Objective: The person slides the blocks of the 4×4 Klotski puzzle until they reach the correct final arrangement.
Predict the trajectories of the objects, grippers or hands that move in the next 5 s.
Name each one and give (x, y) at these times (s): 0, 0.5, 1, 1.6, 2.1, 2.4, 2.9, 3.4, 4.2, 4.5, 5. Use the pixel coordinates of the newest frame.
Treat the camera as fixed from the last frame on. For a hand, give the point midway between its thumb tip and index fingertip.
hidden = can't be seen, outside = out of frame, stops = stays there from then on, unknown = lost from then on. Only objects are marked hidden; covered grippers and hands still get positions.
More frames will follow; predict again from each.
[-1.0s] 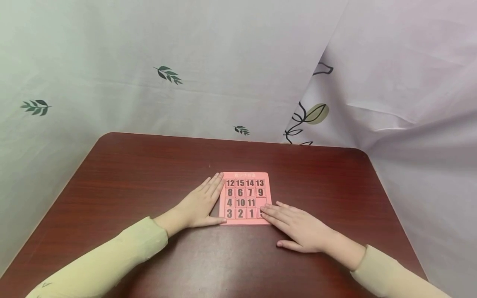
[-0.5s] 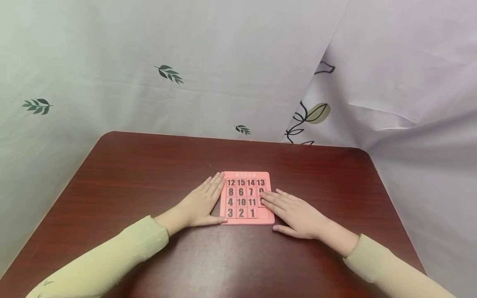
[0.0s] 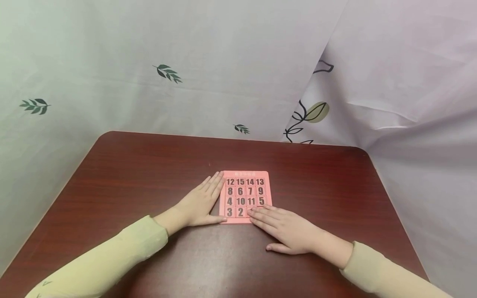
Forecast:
pink number 1 tile: (252, 212) (252, 212) (260, 212) (262, 212) hidden hidden hidden hidden hidden hidden hidden
pink number 2 tile: (241, 212) (241, 212) (241, 212) (241, 212) (240, 213) (251, 213) hidden hidden hidden (251, 214) hidden
pink number 3 tile: (230, 212) (230, 212) (230, 212) (230, 212) (230, 212) (230, 212) (230, 212) (234, 212) (240, 213) stops
pink number 4 tile: (230, 201) (230, 201) (230, 201) (230, 201) (230, 201) (230, 201) (230, 201) (230, 201) (230, 201) (229, 201) (230, 212)
right hand: (254, 236) (259, 235) (261, 230) (264, 229) (239, 227) (248, 227) (246, 225) unknown

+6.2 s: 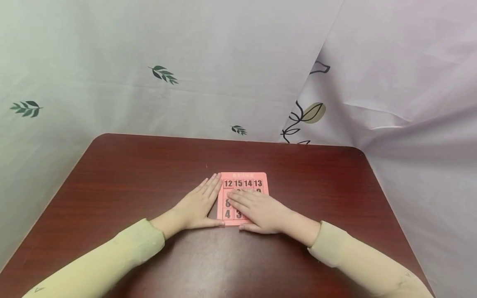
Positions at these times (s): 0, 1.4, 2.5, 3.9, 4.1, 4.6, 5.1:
pink number 12 tile: (228, 184) (228, 194) stops
pink number 15 tile: (238, 184) (238, 184) (229, 184) stops
pink number 13 tile: (258, 184) (258, 184) hidden hidden (257, 183) (253, 183) (248, 183)
right hand: (229, 216) (228, 207) (227, 199) (239, 196) (250, 194) stops

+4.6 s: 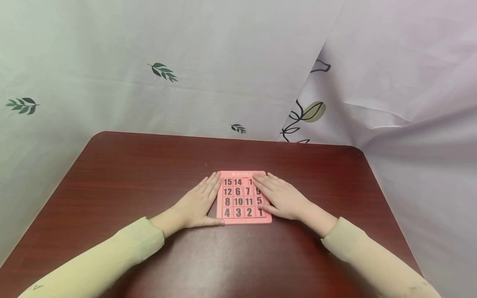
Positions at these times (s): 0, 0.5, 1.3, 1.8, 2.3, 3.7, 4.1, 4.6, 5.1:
pink number 1 tile: (261, 213) (261, 213) (261, 213) (261, 213) (261, 213) (259, 202) stops
right hand: (252, 195) (250, 196) (259, 196) (261, 205) (263, 209) (263, 217) (254, 229) (257, 229) (250, 230)

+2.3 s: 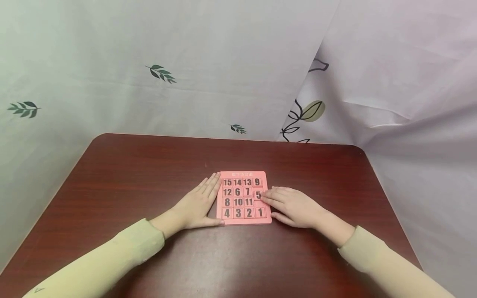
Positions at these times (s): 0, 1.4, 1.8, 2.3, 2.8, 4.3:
pink number 1 tile: (260, 213) (259, 202) stops
pink number 2 tile: (249, 213) (249, 213) (249, 213) (259, 213) hidden hidden
right hand: (263, 209) (263, 217) (253, 229) (257, 230) (250, 230) (233, 232)

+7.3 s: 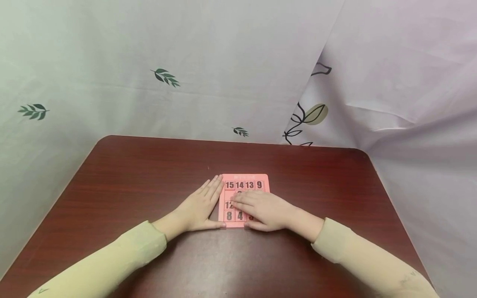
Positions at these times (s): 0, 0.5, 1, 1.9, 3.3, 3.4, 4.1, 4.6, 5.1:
pink number 15 tile: (230, 185) (229, 185) (230, 195) stops
pink number 14 tile: (239, 185) (239, 185) (239, 185) (236, 185) (229, 185) stops
pink number 13 tile: (249, 185) (249, 185) (249, 185) hidden (240, 185) stops
pink number 9 tile: (259, 185) (259, 185) (259, 185) hidden hidden hidden (259, 184) (249, 185) (249, 185)
right hand: (234, 215) (233, 200) (233, 211) (237, 201) (239, 203) (238, 203) (259, 200) (250, 200) (258, 204)

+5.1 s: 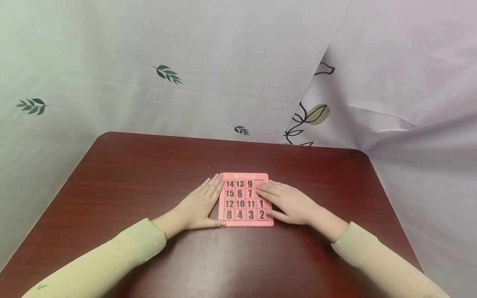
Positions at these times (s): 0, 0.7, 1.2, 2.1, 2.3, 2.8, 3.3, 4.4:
pink number 1 tile: (262, 204) (262, 204) (262, 204) (262, 203) (261, 200) (261, 194) stops
pink number 2 tile: (262, 215) (262, 215) (262, 215) (262, 215) (262, 215) (262, 215) (262, 215) (262, 204)
right hand: (258, 204) (261, 207) (261, 205) (264, 223) (263, 218) (263, 215) (268, 236) (251, 237)

